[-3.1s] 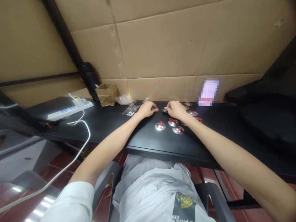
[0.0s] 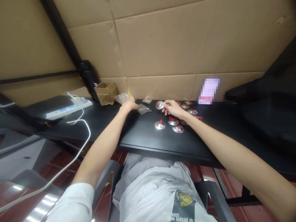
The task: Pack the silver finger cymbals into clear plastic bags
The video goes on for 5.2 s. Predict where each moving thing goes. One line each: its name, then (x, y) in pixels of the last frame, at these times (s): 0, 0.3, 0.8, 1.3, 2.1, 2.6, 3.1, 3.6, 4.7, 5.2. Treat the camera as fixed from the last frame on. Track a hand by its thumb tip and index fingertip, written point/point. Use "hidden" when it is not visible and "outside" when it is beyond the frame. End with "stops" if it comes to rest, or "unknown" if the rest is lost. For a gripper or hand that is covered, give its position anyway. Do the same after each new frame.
clear plastic bag: (144, 109) (146, 110) (149, 112) (150, 109) (152, 112) (154, 111) (155, 110) (153, 113) (154, 111) (153, 109)
left hand: (139, 108)/(131, 95) (143, 110)/(145, 106) (150, 113)/(148, 110) (150, 108)/(149, 110) (153, 111)/(153, 107) (154, 116)/(154, 109) (155, 116)/(155, 104) (157, 116)/(154, 108) (158, 109)/(158, 103) (159, 104)/(158, 101)
right hand: (162, 104)/(163, 108) (162, 104)/(163, 108) (162, 103)/(163, 108) (163, 99)/(164, 104) (165, 100)/(165, 104) (163, 107)/(164, 111) (160, 107)/(164, 111) (157, 109)/(163, 112) (158, 104)/(161, 109) (156, 103)/(160, 106)

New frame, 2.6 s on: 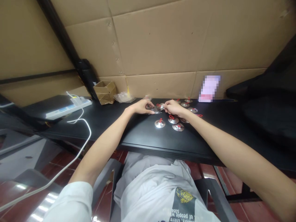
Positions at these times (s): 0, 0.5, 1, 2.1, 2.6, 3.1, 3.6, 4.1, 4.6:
silver finger cymbals with red loops: (161, 107) (160, 107) (158, 108) (156, 102) (156, 103) (155, 100) (155, 99) (158, 102) (159, 104)
clear plastic bag: (154, 110) (155, 108) (153, 112) (154, 109) (152, 108) (152, 103) (153, 99) (156, 99) (158, 102)
left hand: (154, 114)/(154, 108) (155, 114)/(155, 103) (157, 115)/(154, 107) (158, 107)/(158, 102) (159, 103)/(158, 100) (157, 99)/(156, 97) (156, 96)/(154, 94) (157, 95)/(156, 95) (157, 99)/(156, 98)
right hand: (163, 106)/(165, 109) (160, 105)/(164, 109) (157, 107)/(163, 110) (158, 103)/(161, 107) (156, 101)/(160, 104) (157, 101)/(157, 99) (158, 97)/(162, 95) (161, 93)/(164, 95) (159, 99)/(162, 101)

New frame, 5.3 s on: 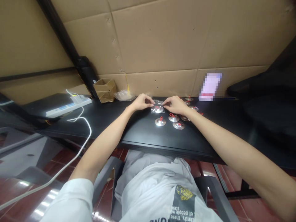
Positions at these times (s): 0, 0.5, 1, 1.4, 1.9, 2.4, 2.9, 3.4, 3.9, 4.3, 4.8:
silver finger cymbals with red loops: (158, 109) (159, 109) (158, 110) (158, 109) (158, 110) (158, 109) (159, 108) (156, 106) (157, 106) (140, 102) (140, 101)
clear plastic bag: (158, 107) (159, 108) (158, 109) (158, 109) (158, 110) (158, 109) (159, 108) (156, 106) (157, 106) (140, 102) (140, 101)
left hand: (154, 106)/(154, 104) (156, 114)/(158, 105) (155, 113)/(158, 107) (158, 110)/(157, 109) (155, 113)/(155, 109) (155, 112)/(153, 109) (155, 113)/(152, 111) (151, 108)/(149, 108) (156, 109)/(160, 107) (143, 104)/(142, 103) (144, 97)/(142, 94)
right hand: (165, 107)/(162, 106) (163, 108)/(159, 105) (163, 111)/(159, 108) (160, 107)/(159, 110) (159, 112)/(160, 107) (160, 113)/(164, 109) (163, 115)/(165, 105) (165, 109)/(166, 104) (172, 104)/(169, 100) (168, 104)/(167, 100) (173, 98)/(169, 96)

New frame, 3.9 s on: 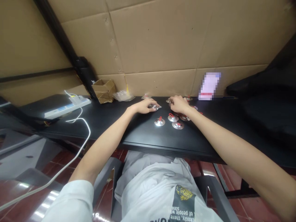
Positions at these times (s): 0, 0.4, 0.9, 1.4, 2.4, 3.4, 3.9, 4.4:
silver finger cymbals with red loops: (155, 107) (139, 102) stops
clear plastic bag: (155, 107) (139, 102) stops
silver finger cymbals with red loops: (169, 101) (169, 101) (172, 96) (173, 99) (157, 103) (158, 102) (160, 102) (161, 102)
left hand: (156, 109)/(159, 107) (142, 104)/(141, 103) (143, 97)/(141, 94) (146, 99)/(147, 98) (158, 100)/(158, 103) (157, 99)/(159, 101) (130, 97)/(129, 94) (125, 86)/(125, 85)
right hand: (172, 104)/(168, 100) (167, 104)/(166, 100) (172, 97)/(168, 95) (173, 103)/(171, 97) (163, 100)/(159, 93) (159, 100)/(160, 105) (162, 101)/(164, 106) (162, 101)/(164, 106)

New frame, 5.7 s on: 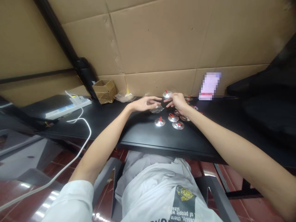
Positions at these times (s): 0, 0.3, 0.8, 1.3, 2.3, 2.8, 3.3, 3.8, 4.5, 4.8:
silver finger cymbals with red loops: (167, 95) (168, 95) (161, 104) (159, 105) (157, 103) (158, 98) stops
clear plastic bag: (156, 109) (159, 111) (152, 112) (153, 110) (154, 110) (156, 105) (156, 105) (155, 104) (154, 102) (155, 102)
left hand: (158, 105)/(162, 101) (157, 113)/(159, 109) (158, 112)/(153, 106) (156, 107)/(155, 99) (159, 106)/(158, 95) (160, 99)/(156, 90) (160, 98)/(155, 89) (159, 96)/(154, 88) (158, 94)/(152, 88) (158, 93)/(150, 88)
right hand: (168, 93)/(168, 98) (169, 93)/(169, 97) (161, 103)/(164, 107) (158, 105)/(167, 107) (158, 102)/(163, 106) (159, 96)/(161, 94) (160, 96)/(158, 95) (158, 98)/(160, 91) (159, 96)/(162, 96) (158, 95)/(162, 96)

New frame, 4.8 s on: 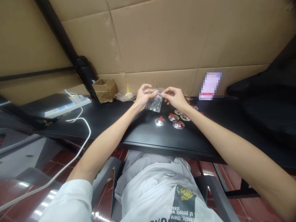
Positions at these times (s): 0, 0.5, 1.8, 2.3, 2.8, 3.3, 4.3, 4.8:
silver finger cymbals with red loops: (157, 97) (158, 99) (160, 102) (159, 103) (161, 100) (161, 100) (166, 97) (167, 98)
clear plastic bag: (155, 101) (155, 101) (159, 98) (158, 99) (159, 98) (161, 99) (166, 96) (167, 97)
left hand: (159, 93)/(151, 88) (159, 94)/(150, 88) (160, 98)/(159, 96) (160, 99)/(159, 97) (157, 97)/(159, 93) (160, 98)/(159, 97) (145, 104)/(150, 97) (139, 100)/(140, 94)
right hand: (159, 94)/(162, 95) (158, 94)/(163, 95) (161, 98)/(163, 97) (161, 98)/(161, 94) (164, 97)/(163, 93) (164, 94)/(166, 96) (169, 101)/(168, 92) (177, 102)/(177, 100)

